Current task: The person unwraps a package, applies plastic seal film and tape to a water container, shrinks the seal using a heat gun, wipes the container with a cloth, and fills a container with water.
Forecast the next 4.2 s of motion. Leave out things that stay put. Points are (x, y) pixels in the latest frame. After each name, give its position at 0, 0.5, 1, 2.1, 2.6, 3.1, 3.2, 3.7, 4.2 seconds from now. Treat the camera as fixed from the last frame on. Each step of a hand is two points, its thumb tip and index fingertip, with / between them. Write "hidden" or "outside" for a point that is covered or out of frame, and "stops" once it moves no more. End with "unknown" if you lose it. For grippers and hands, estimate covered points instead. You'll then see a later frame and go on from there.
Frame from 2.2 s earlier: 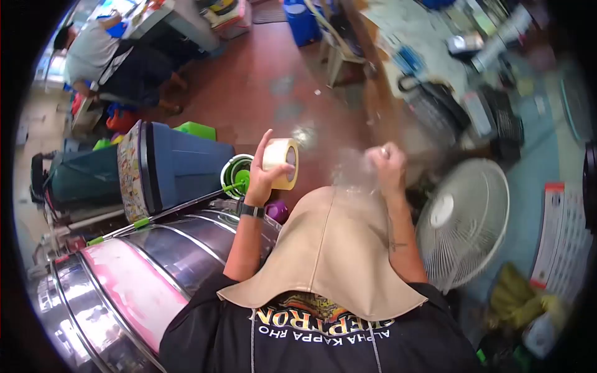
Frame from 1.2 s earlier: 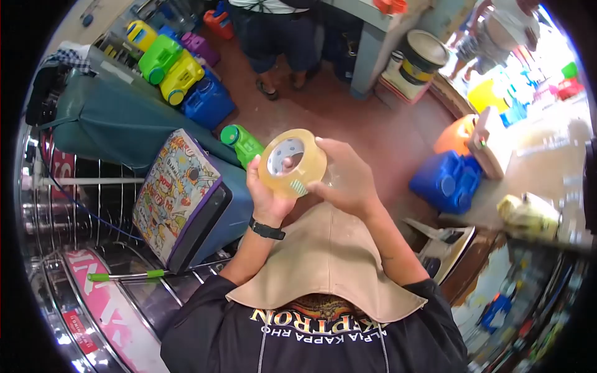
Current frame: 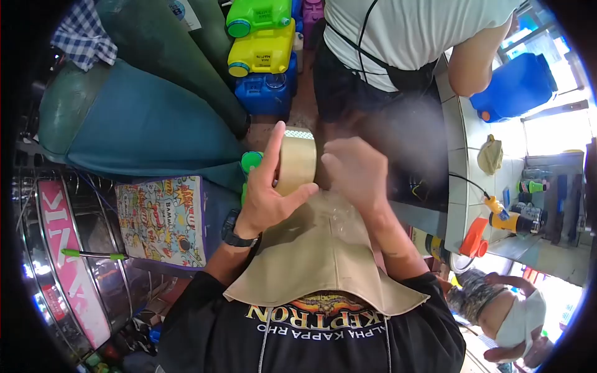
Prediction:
roll of clear packing tape: (297, 162) (345, 119) (328, 52) (379, 5) (380, 0) outside outside outside outside
clear plastic wrapper: (338, 214) (411, 153) (386, 68) hidden hidden hidden hidden hidden hidden
left hand: (312, 186)/(280, 123) (347, 147)/(327, 88) (324, 35)/(337, 34) outside/(378, 12) outside/(379, 6) outside outside outside outside
right hand: (327, 158)/(329, 148) (370, 117)/(362, 88) (351, 68)/(335, 46) (394, 6)/outside (393, 1)/outside outside outside outside outside

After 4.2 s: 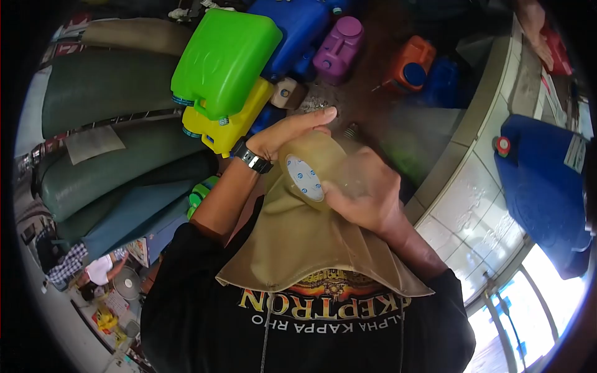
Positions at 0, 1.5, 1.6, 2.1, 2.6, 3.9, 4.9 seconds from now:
roll of clear packing tape: (312, 170) (320, 34) (330, 16) outside outside (272, 139) (252, 263)
clear plastic wrapper: hidden (373, 74) (386, 49) outside hidden hidden hidden
left hand: (329, 107)/(325, 143) (333, 66)/(324, 49) (345, 42)/(335, 31) outside outside (265, 148)/(268, 135) (238, 265)/(247, 255)
right hand: (329, 187)/(338, 170) (342, 28)/(332, 34) (349, 6)/(342, 17) outside unknown

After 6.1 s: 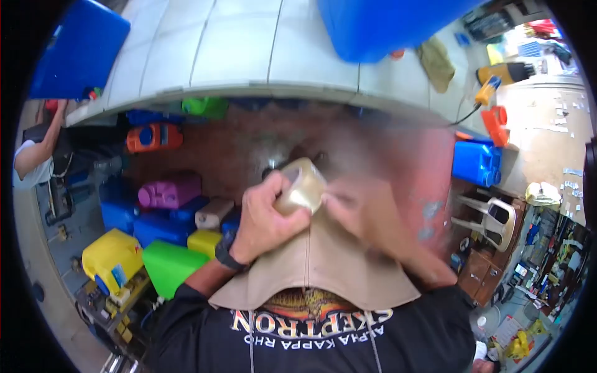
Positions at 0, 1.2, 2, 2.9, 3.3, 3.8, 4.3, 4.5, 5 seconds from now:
roll of clear packing tape: (300, 186) (230, 200) (236, 212) (225, 223) (256, 218) (468, 194) (527, 182) (535, 177) (548, 167)
left hand: (304, 210)/(289, 198) (232, 217)/(222, 206) (239, 228)/(231, 214) (219, 231)/(220, 220) (248, 234)/(245, 217) (453, 206)/(445, 189) (505, 184)/(509, 178) (517, 178)/(521, 174) (526, 170)/(531, 168)
right hand: (331, 201)/(331, 190) (258, 213)/(259, 207) (263, 225)/(261, 215) (251, 215)/(249, 198) (277, 217)/(286, 208) (504, 177)/(501, 180) (553, 181)/(550, 184) (559, 178)/(556, 180) (573, 163)/(571, 163)

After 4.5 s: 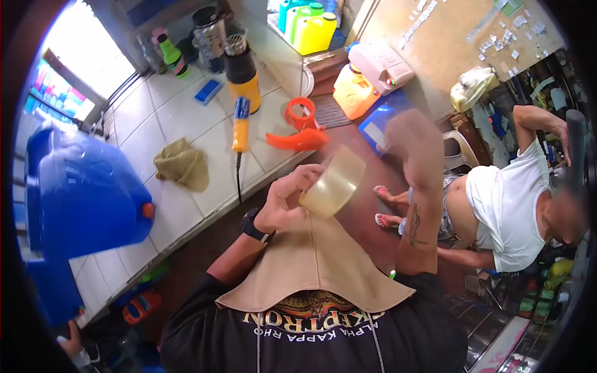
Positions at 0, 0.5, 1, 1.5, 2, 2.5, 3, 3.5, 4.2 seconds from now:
roll of clear packing tape: (333, 182) (366, 122) (373, 103) (375, 72) (373, 76) (366, 73) (360, 80) (349, 68) (313, 108)
orange tape dispenser: (298, 130) (298, 130) (298, 130) (298, 130) (307, 121) (288, 139) (293, 134) (277, 122) (257, 120)
left hand: (308, 211)/(314, 196) (340, 163)/(344, 153) (348, 139)/(350, 129) (331, 139)/(310, 113) (321, 142)/(316, 120) (264, 146)/(281, 132) (277, 157)/(298, 144) (262, 144)/(289, 136) (330, 75)/(326, 62)
right hand: (394, 118)/(394, 127) (419, 43)/(418, 49) (421, 36)/(421, 32) (412, 28)/(414, 27) (410, 25)/(410, 26) (396, 23)/(397, 23) (384, 26)/(388, 30) (375, 26)/(377, 28) (332, 60)/(340, 58)

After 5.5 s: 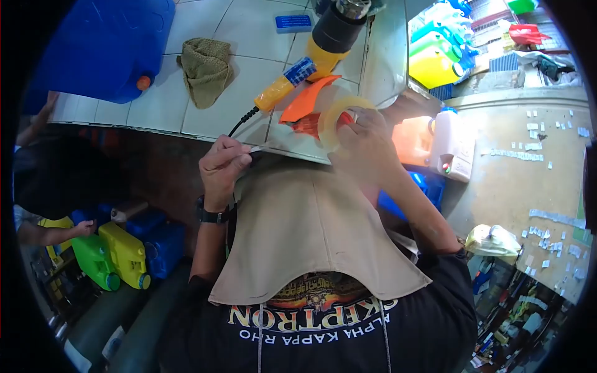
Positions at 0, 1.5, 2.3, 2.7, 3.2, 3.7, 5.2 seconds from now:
roll of clear packing tape: (347, 124) (317, 139) (338, 135) (343, 127) (337, 127) (325, 130) (319, 134)
left hand: (250, 160)/(247, 149) (240, 107)/(237, 96) (222, 118)/(215, 106) (232, 139)/(229, 129) (230, 143)/(223, 134) (224, 147)/(218, 138) (223, 150)/(220, 143)
right hand: (335, 154)/(343, 135) (327, 125)/(309, 107) (336, 123)/(321, 104) (339, 114)/(331, 94) (327, 118)/(319, 101) (314, 121)/(309, 106) (322, 169)/(312, 145)

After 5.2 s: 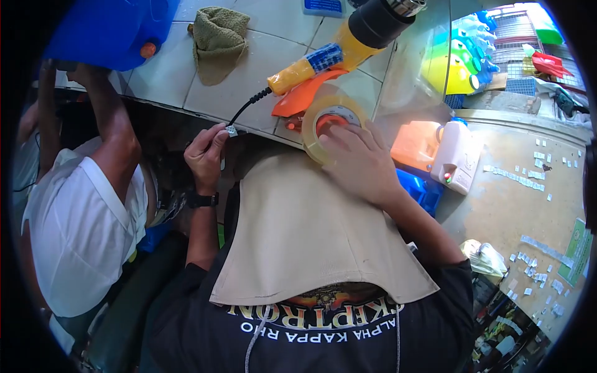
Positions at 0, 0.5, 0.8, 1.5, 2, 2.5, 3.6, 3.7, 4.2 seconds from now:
roll of clear packing tape: (334, 130) (328, 121) (333, 133) (364, 168) (368, 224) hidden (453, 250) hidden hidden
orange tape dispenser: (308, 103) (306, 100) (311, 104) (354, 131) (414, 208) (411, 273) (476, 273) (481, 253) (476, 194)
left hand: (227, 131)/(224, 123) (223, 128)/(221, 119) (229, 136)/(226, 129) (230, 207)/(229, 202) (345, 252)/(359, 207) (373, 231)/(380, 210) (433, 234)/(427, 232) (438, 221)/(428, 221) (441, 178)/(432, 173)
right hand: (332, 167)/(326, 140) (314, 152)/(329, 99) (326, 156)/(333, 106) (372, 165)/(379, 148) (372, 227)/(406, 222) (419, 283)/(419, 232) (488, 283)/(477, 253) (491, 263)/(482, 238) (472, 201)/(476, 192)

